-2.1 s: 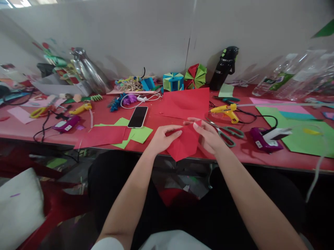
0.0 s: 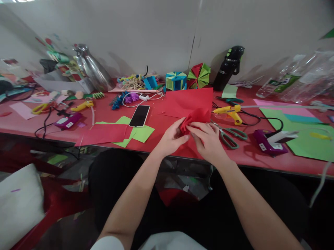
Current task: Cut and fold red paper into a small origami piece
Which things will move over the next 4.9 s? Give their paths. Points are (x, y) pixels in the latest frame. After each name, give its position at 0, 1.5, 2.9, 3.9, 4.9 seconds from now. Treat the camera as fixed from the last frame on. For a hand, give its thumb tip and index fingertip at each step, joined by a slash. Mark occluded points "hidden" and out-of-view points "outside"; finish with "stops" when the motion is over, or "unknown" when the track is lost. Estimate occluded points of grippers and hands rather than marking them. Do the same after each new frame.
creased red origami paper: (193, 126) (196, 133) (197, 134) (194, 145) (190, 154)
left hand: (191, 136)/(190, 118) (188, 128)/(191, 130) (190, 128)/(189, 135) (187, 131)/(186, 135) (191, 137)/(192, 141)
right hand: (194, 134)/(186, 129) (191, 133)/(191, 133) (192, 131)/(195, 132) (195, 141)/(197, 135) (191, 157)/(181, 142)

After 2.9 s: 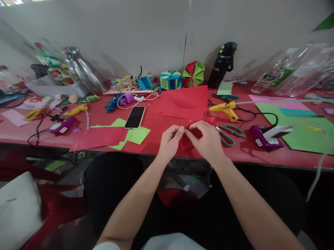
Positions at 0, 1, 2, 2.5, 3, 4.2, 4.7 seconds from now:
creased red origami paper: (192, 133) (189, 145) (186, 154) (186, 154) (181, 134) (180, 120) (181, 122)
left hand: (184, 127)/(184, 135) (182, 131)/(181, 135) (186, 137)/(187, 140) (185, 136)/(186, 140) (169, 123)/(170, 127) (161, 118)/(164, 123) (166, 120)/(168, 124)
right hand: (187, 131)/(190, 131) (190, 141)/(192, 134) (187, 158)/(177, 142) (189, 159)/(177, 145) (200, 123)/(191, 122) (192, 123)/(191, 128) (188, 126)/(187, 125)

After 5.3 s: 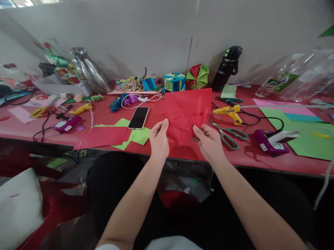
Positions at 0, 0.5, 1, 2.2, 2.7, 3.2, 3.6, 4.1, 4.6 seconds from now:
creased red origami paper: (185, 122) (187, 123) (186, 123) (197, 121) stops
left hand: (169, 119)/(169, 124) (173, 122)/(174, 125) (174, 122)/(174, 126) (182, 127)/(183, 136) (181, 127)/(182, 134) (181, 127)/(182, 136) (184, 129)/(184, 138) (185, 133)/(185, 140) (189, 132)/(186, 142)
right hand: (194, 128)/(193, 129) (192, 129)/(193, 125) (197, 125)/(197, 125) (204, 121)/(207, 118) (199, 124)/(202, 120) (197, 125)/(199, 121) stops

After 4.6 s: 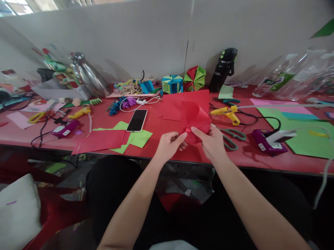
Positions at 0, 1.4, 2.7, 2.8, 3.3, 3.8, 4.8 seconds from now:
creased red origami paper: (194, 123) (187, 128) (188, 128) (189, 129) (190, 129) (193, 131) (181, 142)
left hand: (187, 134)/(184, 144) (177, 133)/(174, 143) (178, 134)/(176, 143) (179, 135)/(176, 144) (178, 133)/(176, 143) (177, 134)/(177, 141) (173, 132)/(171, 129)
right hand: (194, 128)/(197, 125) (196, 126)/(198, 126) (196, 125)/(196, 125) (195, 126)/(195, 125) (199, 125)/(198, 124) (188, 137)/(188, 131) (188, 151)/(175, 148)

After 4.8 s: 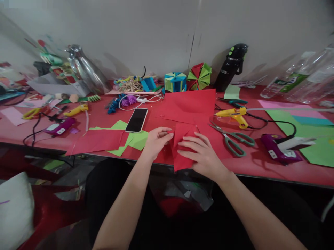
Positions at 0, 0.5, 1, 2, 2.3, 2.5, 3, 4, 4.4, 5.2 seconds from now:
creased red origami paper: (184, 146) (190, 141) (191, 140) (189, 135) (189, 130) (192, 131) (196, 133) (189, 149) (191, 154) (190, 157)
left hand: (175, 134)/(173, 131) (185, 140)/(187, 134) (186, 140)/(188, 132) (177, 132)/(176, 126) (174, 129)/(171, 123) (179, 131)/(175, 125) (185, 134)/(180, 127) (189, 143)/(191, 142) (190, 143)/(192, 144) (187, 141)/(190, 140)
right hand: (191, 156)/(177, 153) (189, 142)/(190, 142) (193, 140)/(190, 139) (196, 142)/(193, 143) (194, 136)/(203, 123) (192, 136)/(195, 128) (191, 137)/(195, 128) (191, 146)/(191, 146) (195, 142)/(194, 144) (193, 140)/(188, 138)

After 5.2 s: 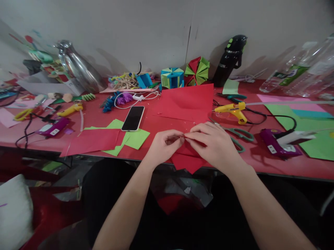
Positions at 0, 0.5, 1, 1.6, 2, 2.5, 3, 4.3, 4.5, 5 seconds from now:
creased red origami paper: (188, 155) (187, 134) (187, 137) (186, 142) (188, 147) (185, 141) (185, 144) (185, 149) (185, 150) (191, 138)
left hand: (185, 139)/(187, 138) (176, 131)/(171, 132) (179, 133)/(180, 131) (182, 136)/(177, 131) (185, 137)/(182, 144) (183, 136)/(183, 133) (180, 132)/(179, 131) (182, 135)/(183, 136) (183, 136)/(184, 139) (180, 135)/(178, 133)
right hand: (191, 138)/(186, 136) (197, 132)/(195, 132) (195, 132)/(195, 138) (192, 134)/(190, 138) (192, 137)/(188, 133) (192, 136)/(190, 134) (191, 137)/(196, 145) (190, 139)/(187, 138) (190, 139)/(188, 142) (198, 133)/(197, 127)

